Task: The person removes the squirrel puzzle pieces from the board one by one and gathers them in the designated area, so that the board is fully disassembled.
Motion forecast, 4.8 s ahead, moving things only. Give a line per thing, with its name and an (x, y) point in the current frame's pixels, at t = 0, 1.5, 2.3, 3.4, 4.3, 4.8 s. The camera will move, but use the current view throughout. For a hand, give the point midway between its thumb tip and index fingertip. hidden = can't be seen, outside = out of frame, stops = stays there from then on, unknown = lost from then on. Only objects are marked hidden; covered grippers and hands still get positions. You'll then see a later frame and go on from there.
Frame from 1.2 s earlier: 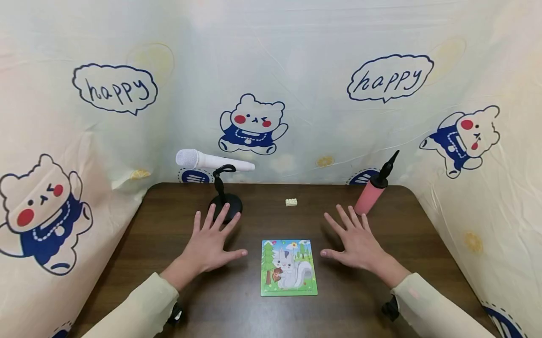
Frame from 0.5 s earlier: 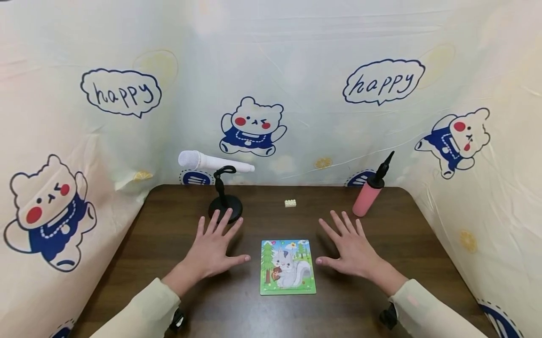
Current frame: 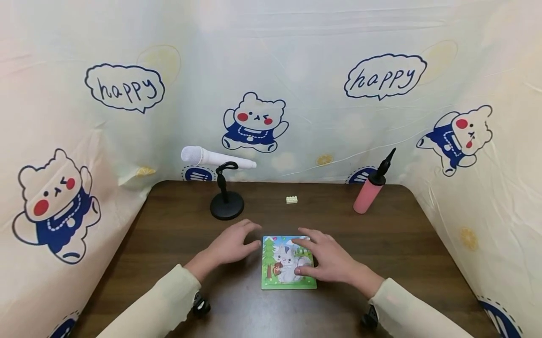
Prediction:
green and blue corner puzzle piece: (274, 247) hidden hidden hidden (270, 242) (258, 242)
left hand: (253, 236) (272, 244) (273, 244) (270, 241) (267, 241) (250, 234)
right hand: (286, 257) (275, 277) stops

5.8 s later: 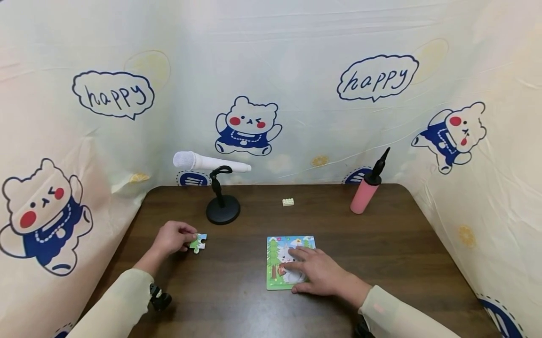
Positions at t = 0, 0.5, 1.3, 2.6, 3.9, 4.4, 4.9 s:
blue sky puzzle piece: (290, 244) (290, 244) (290, 244) (290, 244) (290, 244) (289, 242) (276, 240)
left hand: (188, 237) (184, 238) (184, 238) (273, 242) (278, 240) (278, 241) (265, 235)

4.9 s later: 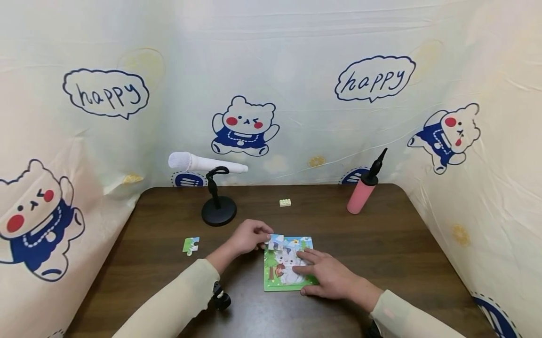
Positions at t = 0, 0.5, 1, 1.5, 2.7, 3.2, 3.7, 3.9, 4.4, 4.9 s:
blue sky puzzle piece: (274, 241) (236, 234) (222, 239) (222, 242) hidden (221, 242) stops
left hand: (263, 236) (222, 229) (209, 235) (207, 238) (245, 242) (281, 246) (290, 249) (291, 248) stops

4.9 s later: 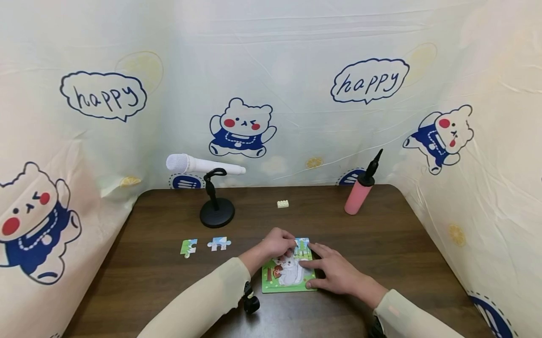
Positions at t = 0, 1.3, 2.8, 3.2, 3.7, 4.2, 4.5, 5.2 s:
corner puzzle piece with tree: (302, 247) (250, 237) (247, 244) (246, 242) stops
left hand: (288, 245) (241, 230) (241, 236) (252, 248) (260, 253) (262, 257) stops
right hand: (295, 275) (295, 276) (295, 276) (289, 279) (275, 290) stops

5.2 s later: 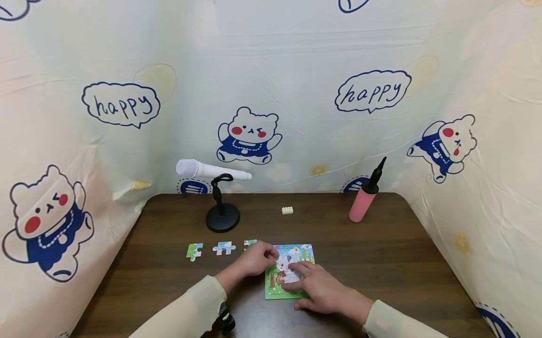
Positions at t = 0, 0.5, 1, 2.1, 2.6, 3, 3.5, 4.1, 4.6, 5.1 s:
green, brown and white puzzle piece: (277, 270) (277, 270) (276, 269) (196, 275) (192, 276) stops
left hand: (268, 262) (267, 264) (268, 264) (185, 268) (181, 270) (181, 268) (250, 256) (281, 260) stops

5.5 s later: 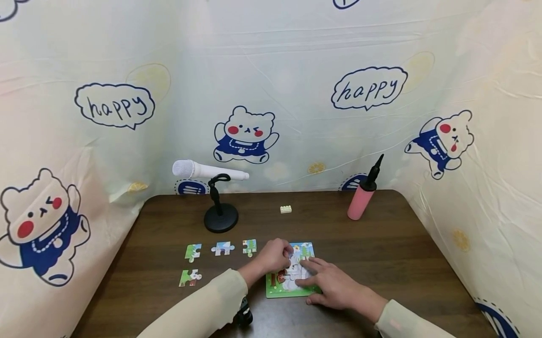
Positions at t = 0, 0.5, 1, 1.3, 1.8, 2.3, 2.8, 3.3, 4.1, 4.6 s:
white squirrel puzzle piece: (291, 268) (284, 264) (239, 268) (219, 275) stops
left hand: (282, 260) (275, 252) (231, 257) (214, 264) (213, 265) (212, 264) (248, 255) (286, 256) (293, 261) (293, 261)

